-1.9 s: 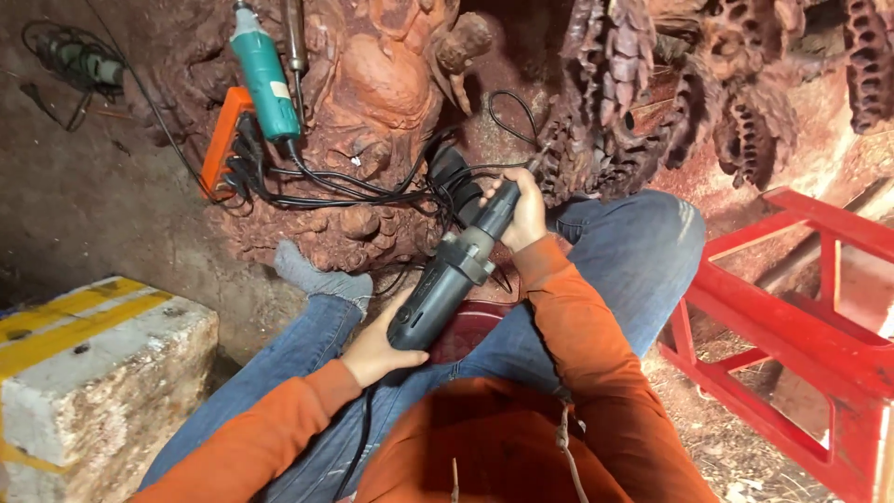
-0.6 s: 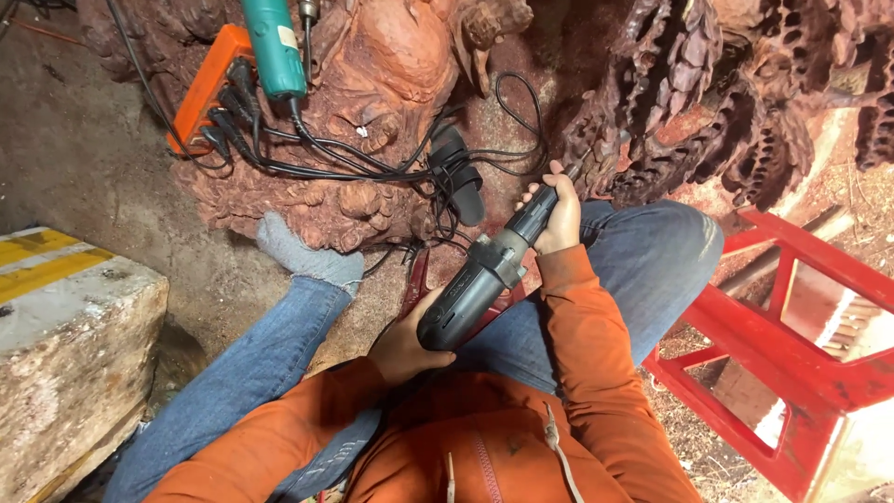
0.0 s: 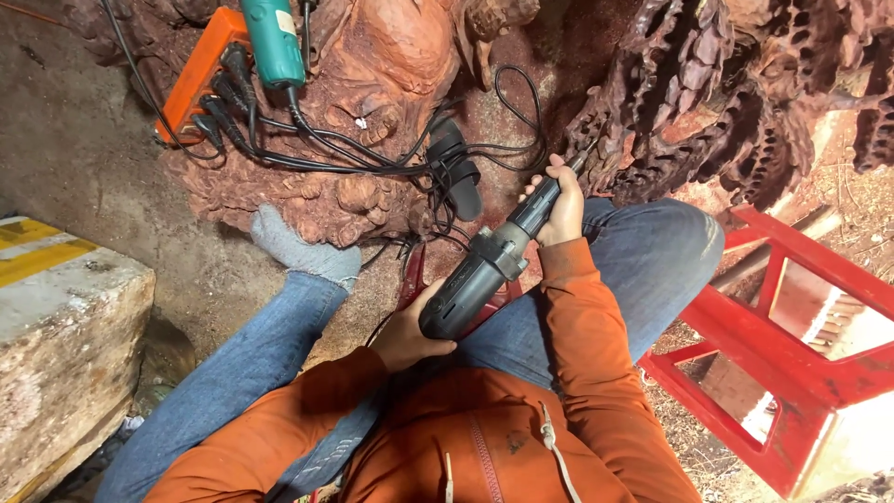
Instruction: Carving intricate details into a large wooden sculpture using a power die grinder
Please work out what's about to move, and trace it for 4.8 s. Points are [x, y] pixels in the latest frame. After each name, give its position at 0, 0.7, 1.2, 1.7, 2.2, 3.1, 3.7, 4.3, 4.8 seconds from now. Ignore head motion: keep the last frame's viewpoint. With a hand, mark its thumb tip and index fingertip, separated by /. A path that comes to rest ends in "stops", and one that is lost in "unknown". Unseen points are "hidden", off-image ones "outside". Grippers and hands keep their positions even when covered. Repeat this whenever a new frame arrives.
right hand: [551, 171]/[555, 153] [536, 166]/[545, 153] [536, 168]/[543, 153] [528, 165]/[538, 153] [541, 167]/[545, 153] [545, 173]/[550, 162] stops

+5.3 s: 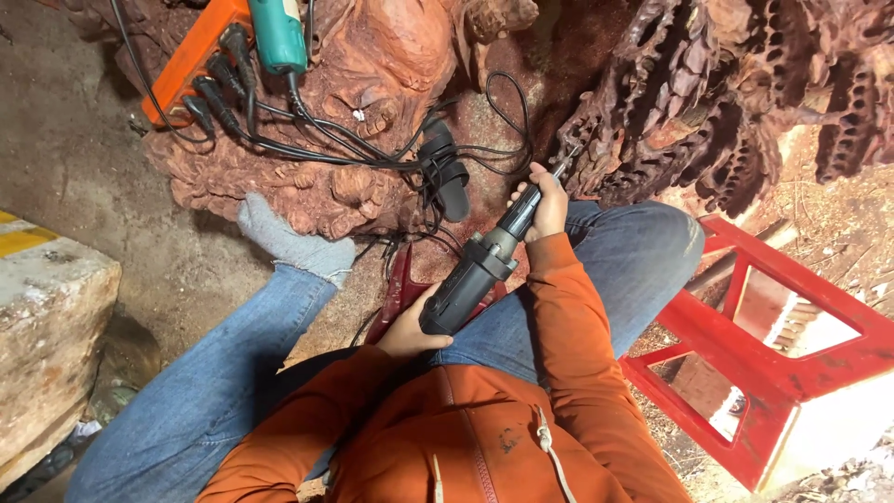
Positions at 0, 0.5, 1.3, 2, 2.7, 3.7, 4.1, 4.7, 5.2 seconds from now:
black and grey die grinder: [486, 258] [482, 256] [484, 251] [478, 247] [481, 240] stops
left hand: [458, 346]/[448, 281] [454, 345]/[443, 279] [449, 342]/[439, 279] [453, 335]/[436, 271] [457, 332]/[440, 268] [452, 333]/[436, 269] [456, 329]/[439, 261] [462, 329]/[443, 264] [459, 322]/[443, 253]
right hand: [533, 176]/[535, 163] [529, 171]/[530, 158] [530, 169]/[533, 154] [523, 159]/[528, 146] [525, 154]/[528, 141] [525, 153]/[529, 140] [530, 150]/[531, 138] stops

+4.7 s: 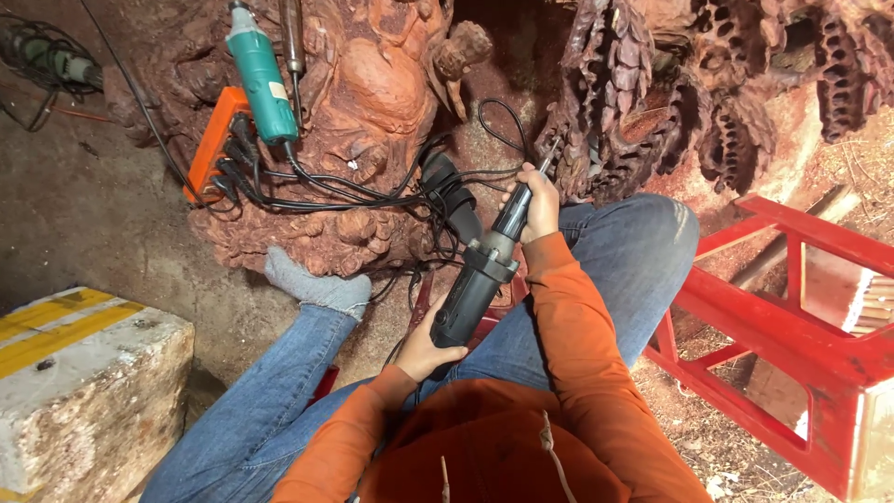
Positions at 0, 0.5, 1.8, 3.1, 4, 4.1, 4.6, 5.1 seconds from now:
left hand: [475, 351]/[454, 291] [470, 345]/[452, 281] [472, 347]/[454, 284] [477, 354]/[458, 292] [472, 359]/[456, 295] [474, 361]/[458, 297] [491, 356]/[465, 291] [472, 369]/[449, 299]

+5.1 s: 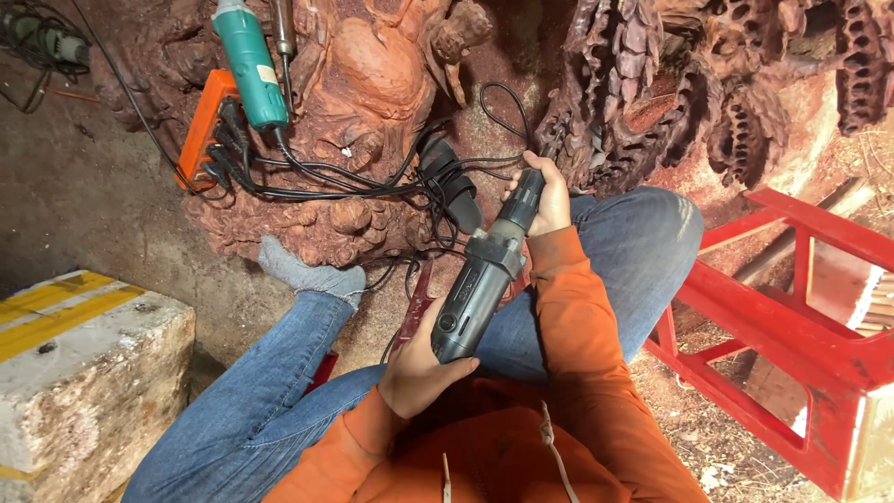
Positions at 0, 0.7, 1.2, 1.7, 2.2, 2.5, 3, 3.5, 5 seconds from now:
left hand: [470, 369]/[448, 295] [465, 365]/[451, 295] [463, 359]/[454, 294] [482, 350]/[459, 290] [485, 356]/[462, 292] [476, 354]/[456, 290] [474, 360]/[454, 296] [470, 361]/[453, 297] [479, 354]/[452, 289]
right hand: [536, 159]/[530, 154] [530, 163]/[530, 156] [532, 171]/[536, 159] [534, 169]/[533, 160] [536, 176]/[539, 163] [539, 171]/[536, 163] [535, 177]/[539, 162] [536, 177]/[537, 163] [538, 162]/[527, 157]

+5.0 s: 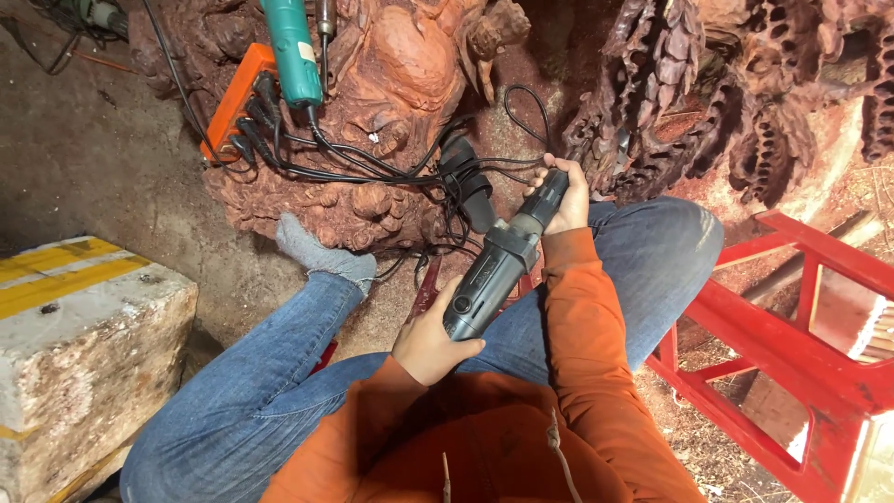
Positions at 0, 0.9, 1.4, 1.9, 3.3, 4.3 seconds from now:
black and grey die grinder: [507, 247] [516, 232] [514, 221] [517, 220] [515, 221] [489, 286]
left hand: [490, 346]/[465, 279] [507, 348]/[474, 265] [494, 335]/[480, 241] [503, 333]/[486, 242] [505, 322]/[486, 237] [406, 433]/[399, 387]
right hand: [559, 159]/[548, 153] [559, 138]/[549, 139] [558, 127]/[548, 132] [559, 128]/[549, 130] [565, 124]/[555, 131] [566, 158]/[559, 158]

